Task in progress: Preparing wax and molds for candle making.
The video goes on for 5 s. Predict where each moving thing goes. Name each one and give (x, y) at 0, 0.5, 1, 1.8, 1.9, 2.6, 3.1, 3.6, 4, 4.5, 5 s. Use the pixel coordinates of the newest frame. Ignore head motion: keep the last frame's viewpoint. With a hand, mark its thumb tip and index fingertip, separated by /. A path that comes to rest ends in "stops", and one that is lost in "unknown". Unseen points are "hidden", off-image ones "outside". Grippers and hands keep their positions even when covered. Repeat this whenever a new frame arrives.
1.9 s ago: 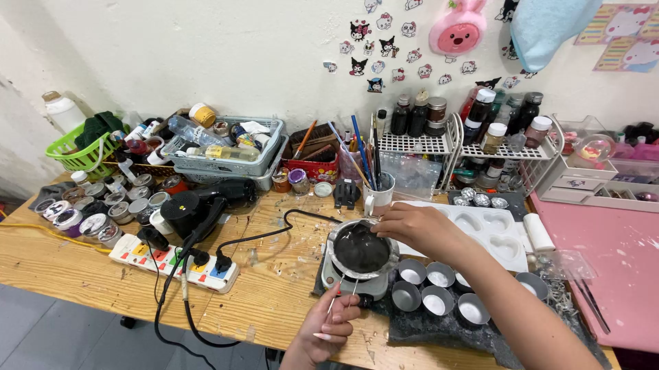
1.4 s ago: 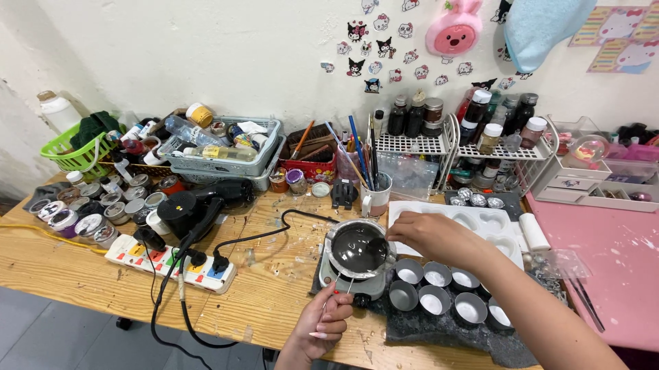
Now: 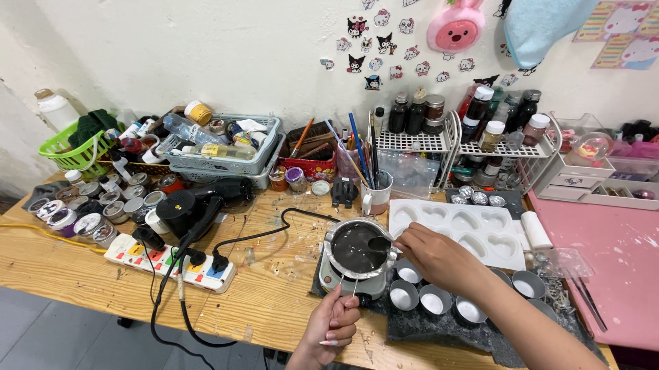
small dark stirring spoon: (383, 245) (371, 264) (380, 244) (376, 240) (376, 236) (369, 246) (380, 245) (380, 257) (369, 267) (373, 261) (385, 267)
left hand: (337, 285)/(345, 306) (341, 287)/(351, 309) (327, 285)/(350, 301) (328, 301)/(352, 308) (336, 304)/(360, 311) (351, 297)/(379, 305) (363, 295)/(391, 300) (363, 295)/(372, 303) (358, 302)/(369, 304) stops
right hand: (398, 251)/(406, 247) (383, 259)/(387, 259) (388, 235)/(391, 233) (387, 232)/(387, 232) (385, 233)/(384, 231) (377, 261)/(375, 253) (398, 265)/(396, 257) (403, 275)/(402, 268) (397, 283)/(397, 276) (397, 294)/(396, 262) (487, 251)/(491, 244)

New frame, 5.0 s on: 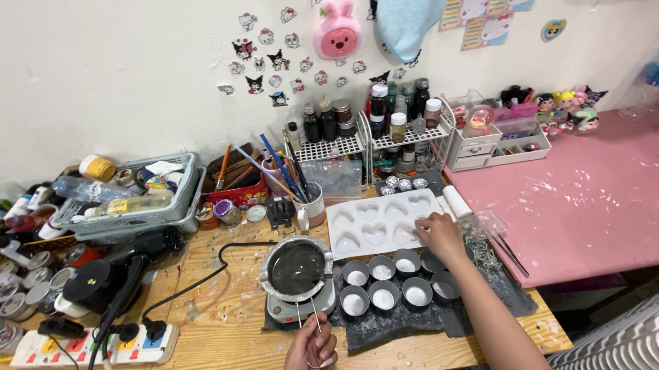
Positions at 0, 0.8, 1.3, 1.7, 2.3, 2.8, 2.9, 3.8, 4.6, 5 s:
left hand: (312, 320)/(324, 319) (313, 320)/(325, 319) (310, 324)/(327, 316) (340, 364)/(355, 334) (417, 267)/(417, 262) (419, 237)/(416, 232) (422, 235)/(415, 231) (423, 228)/(408, 219) (415, 227)/(413, 219) (419, 229)/(416, 228)
right hand: (415, 233)/(417, 226) (385, 219)/(386, 215) (308, 263)/(307, 258) (408, 222)/(407, 215) (423, 232)/(425, 229) (426, 229)/(425, 227) (426, 228)/(424, 226) stops

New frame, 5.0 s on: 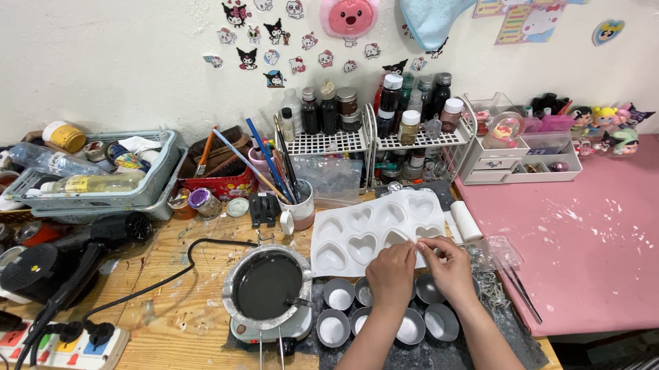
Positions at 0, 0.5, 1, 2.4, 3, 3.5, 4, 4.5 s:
white silicone heart mold: (378, 231) (379, 232) (378, 235) (379, 245) (382, 241) (383, 242) (385, 241) (384, 237)
left hand: (414, 251)/(411, 248) (413, 249)/(409, 244) (418, 249)/(410, 249) (358, 239)/(367, 236) (375, 270)/(373, 260) (373, 262)/(372, 264) stops
right hand: (420, 247)/(419, 240) (420, 247)/(418, 240) (423, 247)/(421, 240) (421, 253)/(422, 246) (402, 272)/(402, 267) (411, 271)/(410, 265) (454, 247)/(454, 238) (454, 244)/(453, 240)

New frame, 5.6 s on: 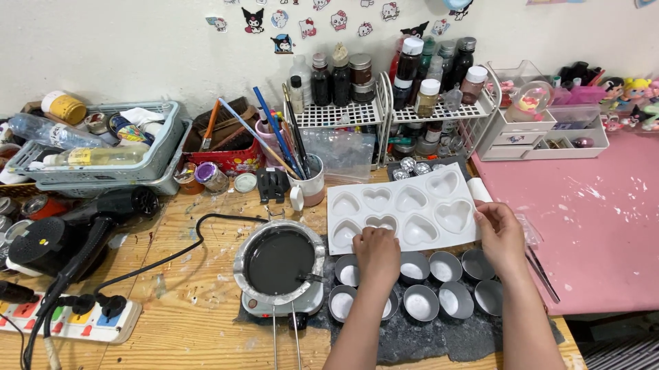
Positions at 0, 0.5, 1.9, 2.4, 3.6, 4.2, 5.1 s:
small round metal tin: (420, 303) (420, 303) (420, 303) (419, 307) (411, 326) stops
small round metal tin: (381, 268) (381, 268) (381, 268) (381, 268) (381, 268) (380, 273) (369, 297)
left hand: (397, 240)/(392, 239) (401, 244)/(391, 238) (371, 357)/(375, 344) outside/(381, 341) (379, 366)/(377, 351) (378, 362)/(373, 356) (375, 343)/(375, 341)
right hand: (477, 214)/(477, 210) (476, 215)/(476, 213) (410, 316)/(414, 295) (421, 332)/(423, 326) (383, 273)/(391, 269) (385, 270)/(387, 267) (407, 351)/(412, 336)

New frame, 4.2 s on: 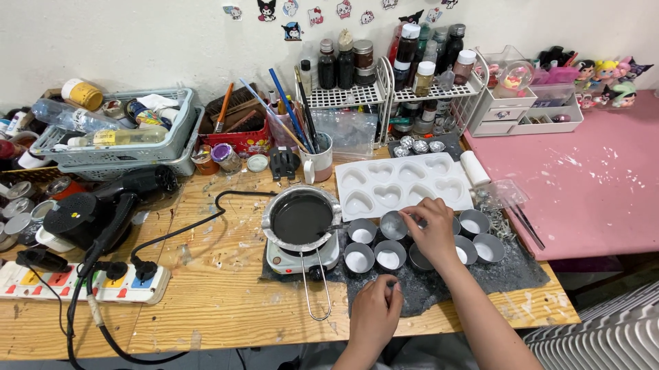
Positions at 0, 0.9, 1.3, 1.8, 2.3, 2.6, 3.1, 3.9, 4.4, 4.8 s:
small round metal tin: (389, 256) (389, 256) (389, 256) (392, 255) (405, 250) (397, 255) stops
left hand: (400, 288)/(395, 285) (397, 272)/(396, 272) (398, 296)/(387, 283) (390, 291)/(373, 262) (393, 294)/(379, 260) (395, 296)/(386, 273) (375, 307)/(356, 283) (370, 307)/(356, 281) (375, 312)/(361, 298) (379, 305)/(361, 299)
right hand: (401, 217)/(402, 214) (422, 280)/(426, 268) (396, 278)/(398, 269) (391, 274)/(395, 270) (409, 265)/(411, 265) (398, 271)/(402, 267) (361, 285)/(361, 268) (360, 272)/(362, 270) (350, 270)/(357, 269) (351, 267)/(357, 268)

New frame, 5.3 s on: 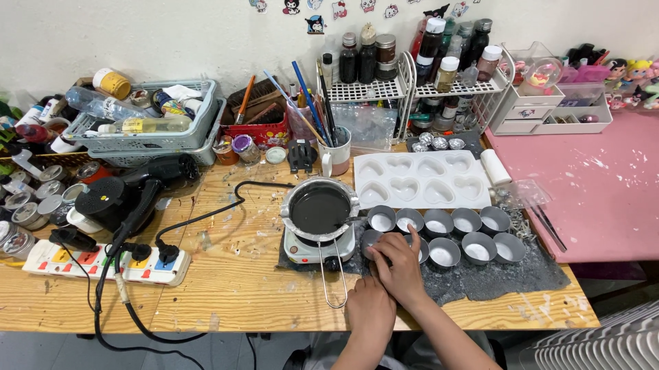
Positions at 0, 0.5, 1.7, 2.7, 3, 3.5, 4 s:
small round metal tin: (372, 244) (386, 231) (386, 248) (379, 254) stops
left hand: (388, 294)/(374, 285) (387, 279)/(365, 253) (386, 274)/(365, 245) (381, 274)/(378, 268) (384, 274)/(380, 267) (383, 273)/(377, 266) (390, 280)/(384, 263)
right hand: (371, 252)/(374, 251) (393, 239)/(395, 238) (377, 220)/(381, 221) (366, 235)/(366, 230) (372, 236)/(371, 230) (384, 234)/(379, 225) (414, 273)/(414, 265)

